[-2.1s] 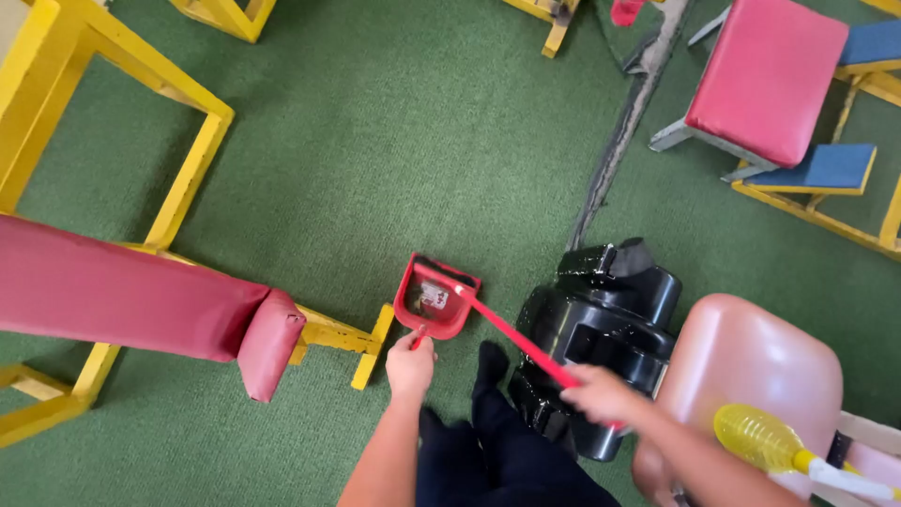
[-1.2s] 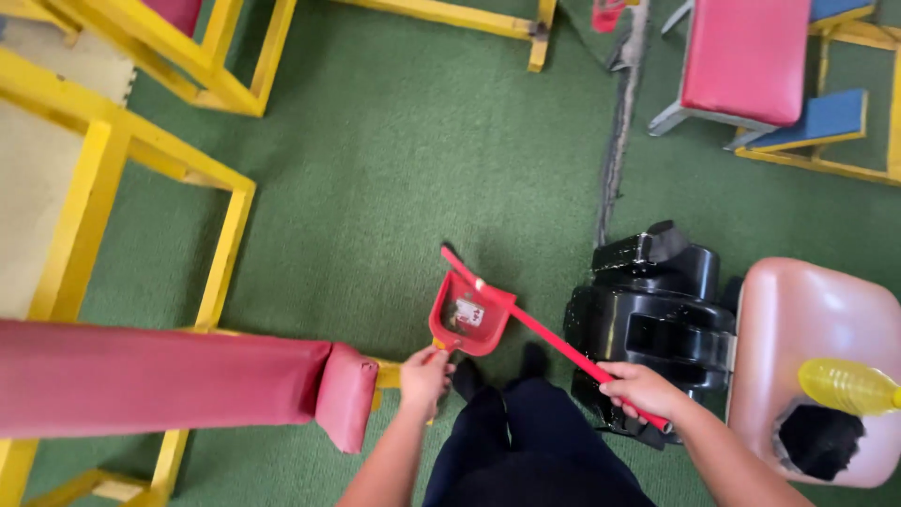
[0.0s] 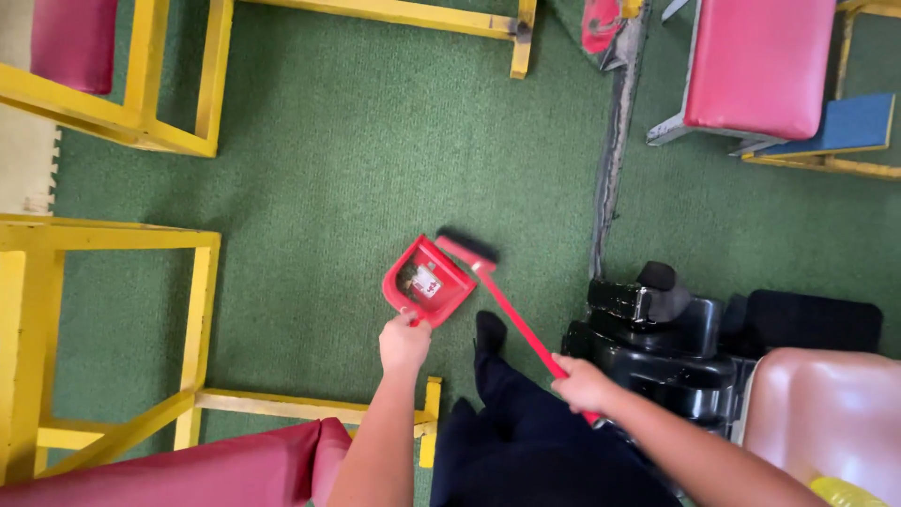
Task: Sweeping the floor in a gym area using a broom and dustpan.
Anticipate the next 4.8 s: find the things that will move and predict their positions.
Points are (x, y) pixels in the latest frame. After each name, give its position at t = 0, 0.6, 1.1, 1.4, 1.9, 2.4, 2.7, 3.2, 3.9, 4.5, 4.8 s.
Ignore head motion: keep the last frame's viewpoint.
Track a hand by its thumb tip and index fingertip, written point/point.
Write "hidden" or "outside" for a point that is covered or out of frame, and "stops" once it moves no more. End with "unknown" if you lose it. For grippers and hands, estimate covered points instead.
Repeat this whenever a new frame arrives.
red dustpan: (427, 283) (429, 279) (442, 273) (467, 185) (471, 83) (488, 47) (533, 31) (568, 18) (588, 13) (580, 15) (565, 12)
red broom: (518, 321) (533, 246) (553, 284) (631, 216) (567, 184) (592, 141) (667, 92) (635, 95) (662, 39) (681, 52) (609, 131)
left hand: (423, 321)/(415, 312) (418, 318)/(412, 313) (377, 310)/(375, 302) (408, 244)/(401, 230) (438, 118)/(432, 112) (431, 55)/(431, 56) (478, 42)/(475, 45) (534, 22)/(525, 28) (546, 15)/(534, 21) (546, 23)/(537, 29) (538, 22)/(529, 23)
right hand: (554, 385)/(551, 353) (557, 314)/(558, 287) (613, 335)/(600, 313) (662, 286)/(657, 264) (550, 232)/(551, 230) (581, 209)/(603, 199) (656, 146)/(677, 139) (649, 151)/(656, 129) (660, 93)/(663, 89) (685, 102)/(688, 93) (640, 190)/(637, 176)

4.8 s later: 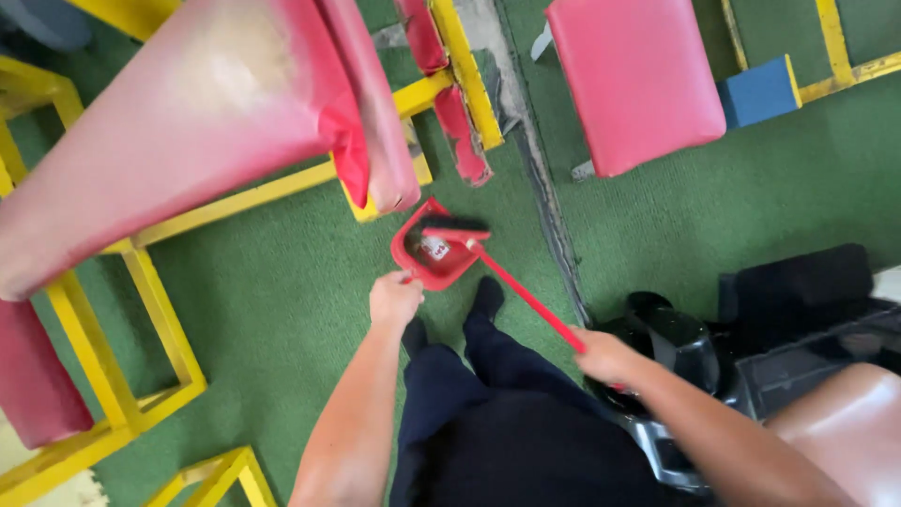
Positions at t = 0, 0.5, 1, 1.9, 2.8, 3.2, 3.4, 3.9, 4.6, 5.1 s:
red dustpan: (435, 249) (403, 268) (377, 276) (358, 282) (371, 260) (373, 254) (374, 255) (382, 253) stops
red broom: (528, 297) (536, 236) (529, 288) (489, 309) (506, 244) (490, 318) (508, 262) (515, 275) (522, 255) (515, 286)
left hand: (416, 282)/(409, 272) (369, 309)/(366, 299) (349, 321)/(350, 310) (349, 320)/(345, 308) (360, 303)/(359, 292) (364, 295)/(365, 286) (367, 296)/(366, 287) (375, 295)/(370, 285) stops
right hand: (578, 359)/(572, 330) (555, 295)/(559, 271) (560, 359)/(569, 324) (512, 383)/(517, 362) (529, 298)/(540, 307) (523, 379)/(531, 383) (526, 323)/(538, 333) (558, 342)/(562, 340) (554, 323)/(556, 322) (555, 353)/(557, 350)

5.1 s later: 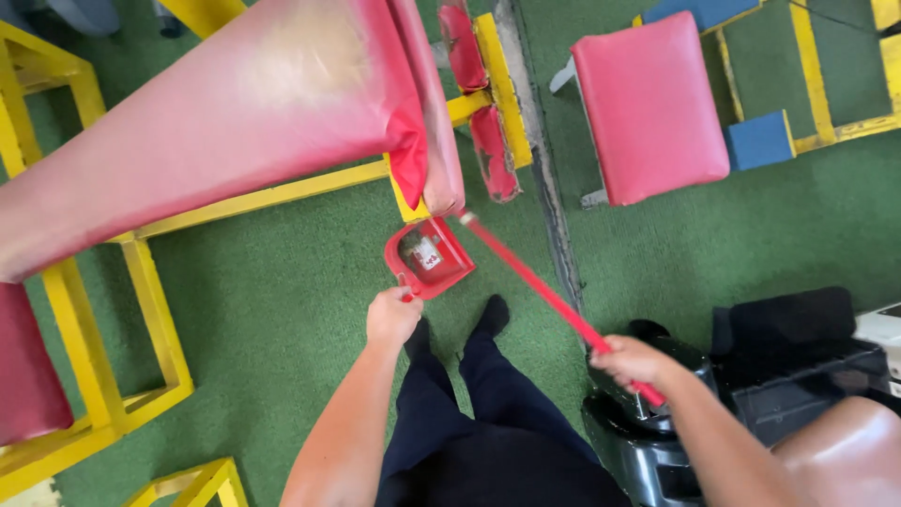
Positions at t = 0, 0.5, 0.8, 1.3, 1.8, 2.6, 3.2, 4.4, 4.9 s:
red dustpan: (429, 258) (428, 260) (425, 257) (419, 261) (404, 265) (391, 270) (371, 292) (351, 360) (272, 392)
red broom: (549, 296) (524, 315) (548, 265) (560, 292) (500, 310) (555, 309) (490, 349) (530, 424) (528, 426)
left hand: (418, 301)/(411, 291) (417, 301)/(412, 291) (417, 302)/(411, 291) (387, 306)/(386, 295) (393, 304)/(393, 300) (347, 313)/(347, 303) (347, 331)/(347, 324) (291, 411)/(291, 401) (224, 443)/(227, 434)
right hand: (589, 363)/(590, 360) (569, 372)/(573, 370) (569, 330)/(573, 328) (603, 354)/(611, 352) (549, 368)/(556, 366) (609, 378)/(614, 375) (536, 416)/(539, 411) (544, 501)/(551, 499) (542, 478)/(546, 474)

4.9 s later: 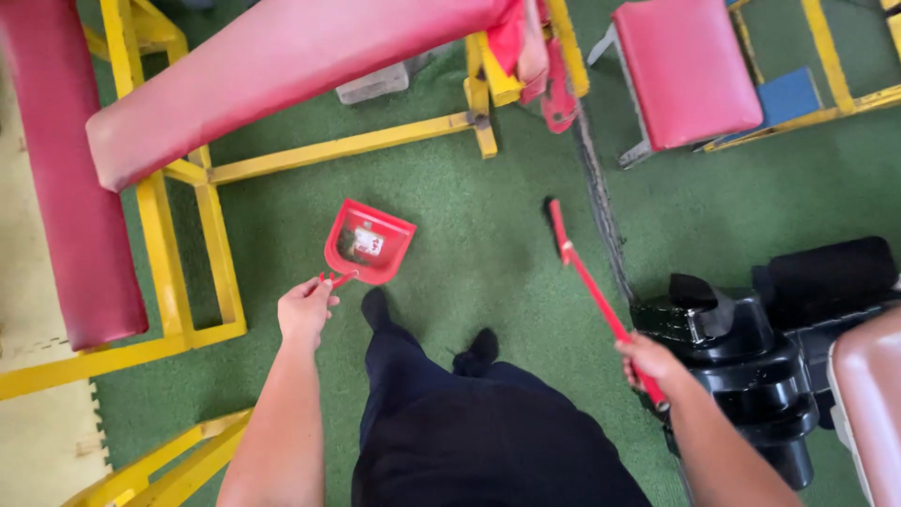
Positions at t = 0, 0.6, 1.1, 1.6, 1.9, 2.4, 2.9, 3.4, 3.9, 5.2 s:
red dustpan: (369, 244) (313, 191) (291, 180) (284, 189) (277, 191) (266, 129) (285, 88) (281, 86) (271, 128) (404, 277)
red broom: (600, 300) (441, 243) (426, 214) (378, 249) (399, 219) (432, 160) (437, 138) (410, 170) (409, 228) (513, 432)
left hand: (327, 280)/(325, 281) (277, 225)/(275, 226) (255, 211)/(257, 214) (249, 233)/(257, 234) (214, 235)/(221, 232) (200, 185)/(203, 184) (225, 115)/(225, 117) (219, 101)/(219, 101) (132, 130)/(148, 126) (366, 324)/(371, 311)
right hand: (617, 345)/(619, 346) (433, 292)/(442, 271) (430, 265)/(448, 238) (393, 290)/(409, 268) (417, 272)/(423, 261) (446, 206)/(450, 212) (438, 162)/(442, 164) (408, 210)/(415, 214) (403, 282)/(409, 284) (492, 453)/(487, 468)

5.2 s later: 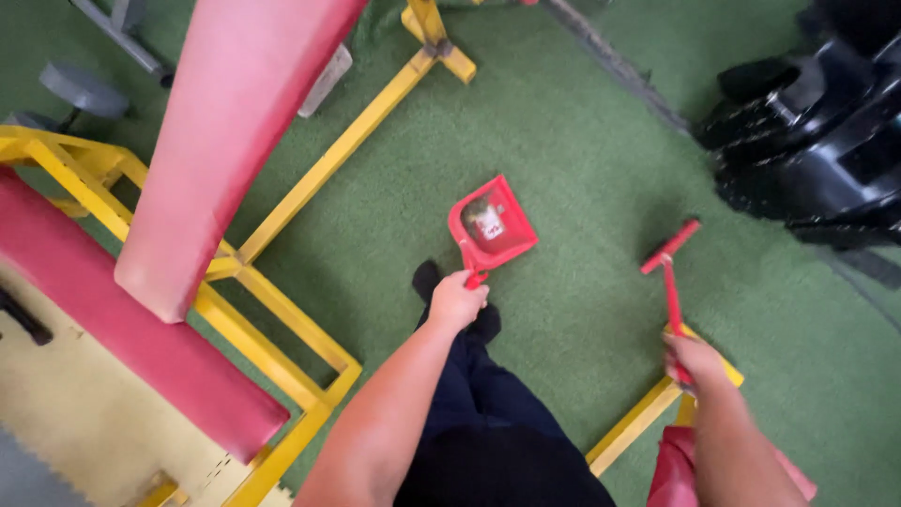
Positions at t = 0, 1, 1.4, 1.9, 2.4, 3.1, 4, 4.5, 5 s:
red dustpan: (491, 225) (499, 217) (506, 203) (496, 155) (486, 139) (471, 126) (477, 121) (471, 121) (462, 120)
red broom: (673, 304) (555, 297) (621, 254) (599, 286) (616, 267) (601, 282) (496, 231) (599, 269) (495, 227)
left hand: (486, 288)/(479, 276) (495, 270)/(491, 269) (461, 235)/(453, 225) (483, 189)/(476, 178) (451, 154)/(451, 147) (425, 149)/(428, 143) (448, 152)/(449, 142) (435, 151)/(435, 140) (422, 145)/(424, 138)
right hand: (663, 334)/(668, 349) (575, 347)/(578, 336) (656, 362)/(669, 328) (585, 350)/(594, 346) (608, 338)/(622, 314) (583, 330)/(598, 314) (502, 292)/(514, 261) (618, 349)/(627, 354) (510, 293)/(520, 280)

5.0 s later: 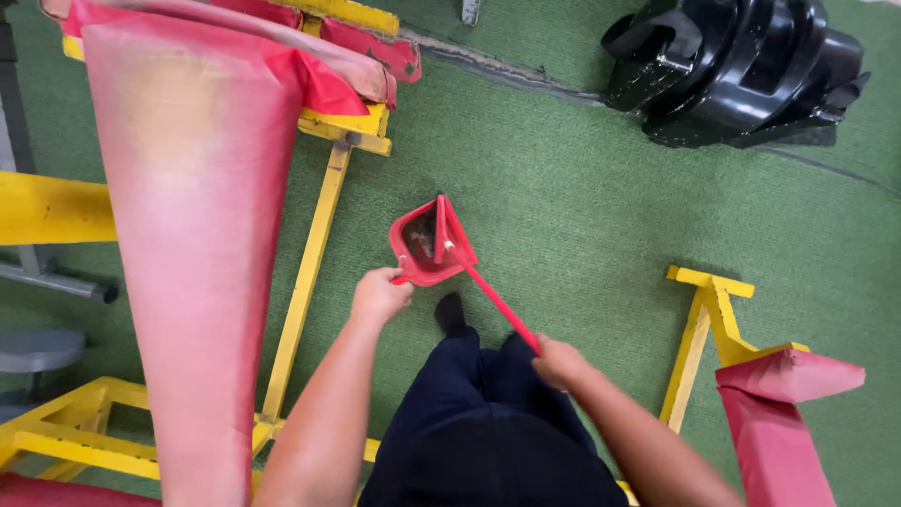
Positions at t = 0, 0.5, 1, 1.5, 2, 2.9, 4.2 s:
red dustpan: (429, 244) (408, 234) (416, 220) (489, 159) outside outside outside
red broom: (497, 301) (560, 215) (494, 251) (632, 197) (665, 118) outside outside
left hand: (408, 288)/(403, 274) (380, 279)/(376, 269) (382, 269)/(378, 260) (440, 194)/(432, 189) (531, 49)/(518, 45) outside outside
right hand: (543, 357)/(543, 337) (600, 287)/(607, 257) (560, 309)/(553, 292) (666, 274)/(669, 265) (696, 188)/(695, 181) outside outside

